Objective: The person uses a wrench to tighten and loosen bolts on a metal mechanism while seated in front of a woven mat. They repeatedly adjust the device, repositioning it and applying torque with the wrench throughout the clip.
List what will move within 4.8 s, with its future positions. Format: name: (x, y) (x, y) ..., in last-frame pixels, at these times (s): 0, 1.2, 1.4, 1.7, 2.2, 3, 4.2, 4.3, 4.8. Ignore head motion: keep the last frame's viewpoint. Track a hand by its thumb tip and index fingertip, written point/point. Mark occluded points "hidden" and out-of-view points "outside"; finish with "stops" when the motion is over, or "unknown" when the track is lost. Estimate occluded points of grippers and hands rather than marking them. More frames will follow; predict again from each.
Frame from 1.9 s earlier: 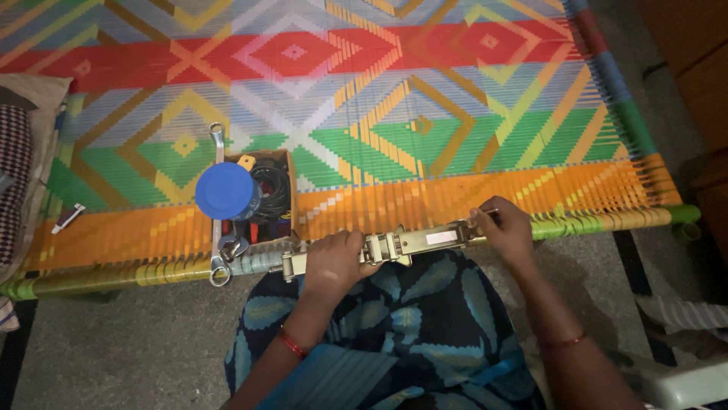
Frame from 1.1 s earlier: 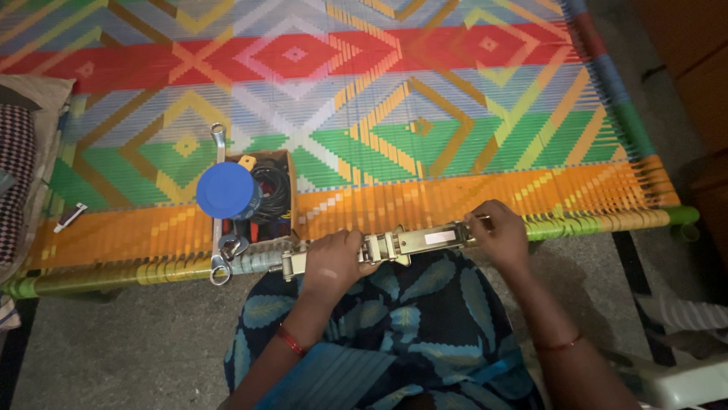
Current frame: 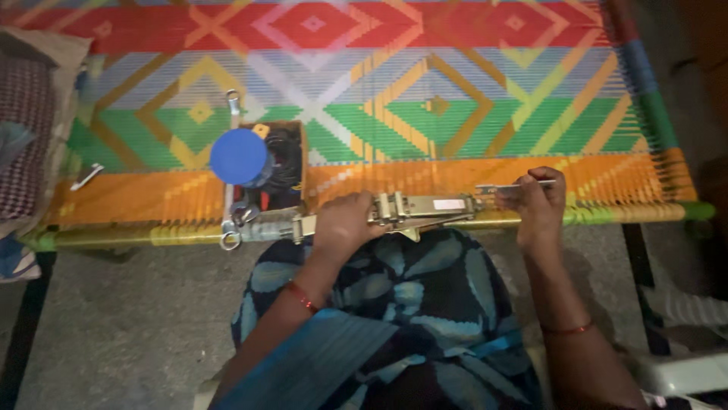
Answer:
gold metal scissor-jack mechanism: (387, 210) (389, 205) (388, 206) (389, 206) (389, 205) (381, 206) (384, 185) stops
flat silver multi-size wrench: (514, 186) (490, 205) (490, 205) (493, 204) (516, 195) (501, 195) (436, 235) (435, 234) (425, 241)
left hand: (386, 227)/(368, 205) (388, 225)/(366, 206) (390, 223)/(368, 205) (389, 222)/(368, 202) (390, 223)/(368, 204) (401, 211)/(369, 202) (397, 199)/(387, 188) (397, 199)/(390, 192) (395, 198)/(386, 185)
right hand: (528, 179)/(533, 172) (486, 202)/(489, 198) (488, 206)/(489, 203) (485, 204)/(490, 203) (528, 182)/(524, 177) (507, 184)/(537, 165) (432, 234)/(451, 194) (429, 235)/(443, 199) (421, 245)/(427, 220)

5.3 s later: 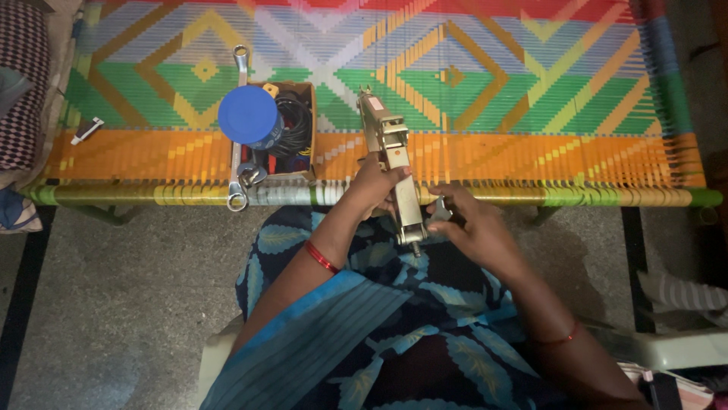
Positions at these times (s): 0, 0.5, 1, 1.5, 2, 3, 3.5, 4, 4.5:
flat silver multi-size wrench: (438, 214) (436, 210) (426, 207) (426, 228) (423, 230) (394, 219) (388, 210) (391, 242) (400, 259)
left hand: (408, 167)/(398, 157) (409, 169)/(407, 163) (408, 169)/(405, 164) (407, 179)/(399, 167) (404, 179)/(392, 163) (402, 171)/(402, 160) (403, 169)/(398, 161) (403, 167)/(404, 160) (405, 179)/(407, 172)
right hand: (430, 224)/(431, 191) (431, 223)/(435, 188) (419, 221)/(419, 188) (419, 244)/(423, 219) (415, 246)/(421, 222) (383, 233)/(394, 196) (378, 224)/(385, 189) (378, 253)/(387, 229) (391, 271)/(393, 246)

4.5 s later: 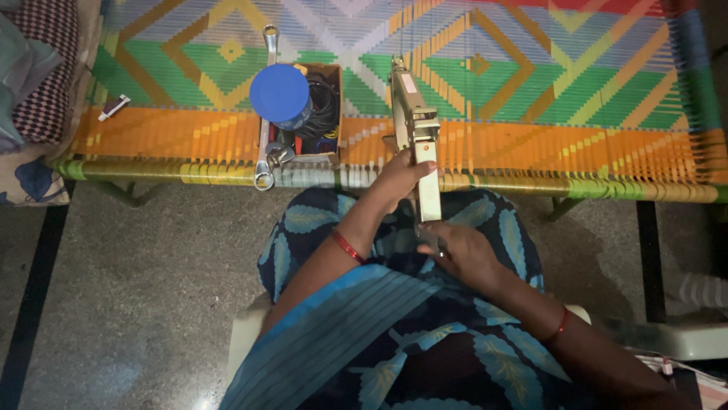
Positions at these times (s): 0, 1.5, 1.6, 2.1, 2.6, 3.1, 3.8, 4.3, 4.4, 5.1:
gold metal scissor-jack mechanism: (424, 143) (420, 139) (420, 138) (420, 142) (419, 144) (417, 142) (417, 145) (416, 159) (417, 166) (431, 158)
flat silver multi-size wrench: (430, 240) (454, 203) (454, 201) (445, 206) (439, 209) (479, 176) (498, 167) (516, 161) (527, 159) (540, 157)
left hand: (433, 164)/(434, 157) (426, 156)/(429, 155) (426, 154)/(429, 152) (425, 160)/(426, 156) (425, 161)/(424, 153) (423, 160)/(422, 154) (410, 162)/(416, 154) (402, 178)/(410, 161) (401, 183)/(410, 169) (427, 183)/(413, 147)
right hand: (421, 252)/(423, 228) (447, 215)/(454, 181) (447, 212)/(455, 178) (439, 220)/(442, 189) (432, 227)/(437, 195) (479, 175)/(494, 151) (504, 163)/(522, 138) (527, 155)/(547, 134) (541, 152)/(559, 134) (550, 160)/(573, 148)

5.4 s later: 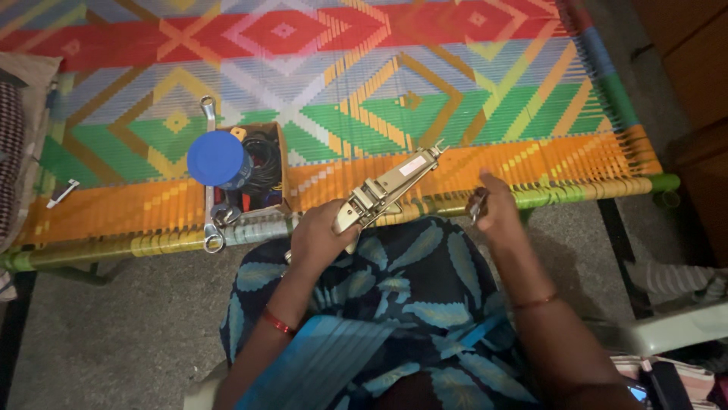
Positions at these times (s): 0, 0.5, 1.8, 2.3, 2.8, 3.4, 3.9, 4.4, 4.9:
gold metal scissor-jack mechanism: (362, 203) (364, 211) (359, 208) (360, 207) (360, 210) (360, 211) (364, 215) stops
flat silver multi-size wrench: (477, 205) (472, 202) (480, 194) (471, 206) (473, 208) (503, 199) (494, 167) (495, 177) (477, 185)
right hand: (484, 175)/(483, 176) (474, 166)/(461, 173) (459, 184)/(452, 173) (459, 170)/(452, 199) (456, 177)/(454, 187) (507, 169)/(510, 164) (498, 151)/(504, 132) (481, 173)/(480, 178) (459, 184)/(461, 192)

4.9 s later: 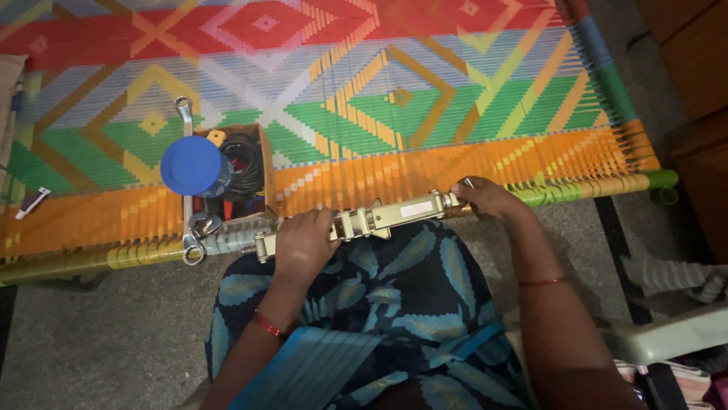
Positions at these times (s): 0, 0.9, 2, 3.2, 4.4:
flat silver multi-size wrench: (469, 186) (469, 183) (474, 184) (498, 174) (451, 176)
right hand: (450, 185)/(453, 192) (449, 182)/(448, 190) (453, 185)/(445, 183) (496, 162)/(504, 142) (451, 174)/(455, 164)

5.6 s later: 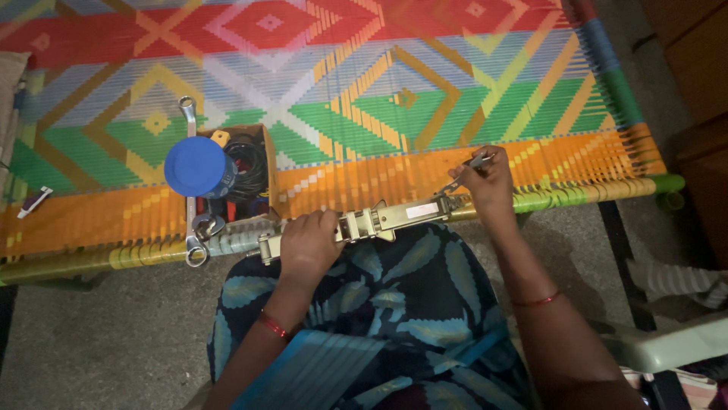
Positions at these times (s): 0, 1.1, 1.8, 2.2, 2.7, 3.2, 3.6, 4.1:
flat silver multi-size wrench: (464, 173) (457, 174) (452, 180) (467, 177) (461, 179) (452, 182) (455, 175) (454, 172)
right hand: (462, 165)/(477, 151) (446, 175)/(462, 161) (454, 178)/(451, 163) (476, 173)/(475, 165) (457, 177)/(459, 174) (442, 180)/(451, 173) (447, 172)/(456, 172) (447, 170)/(456, 172)

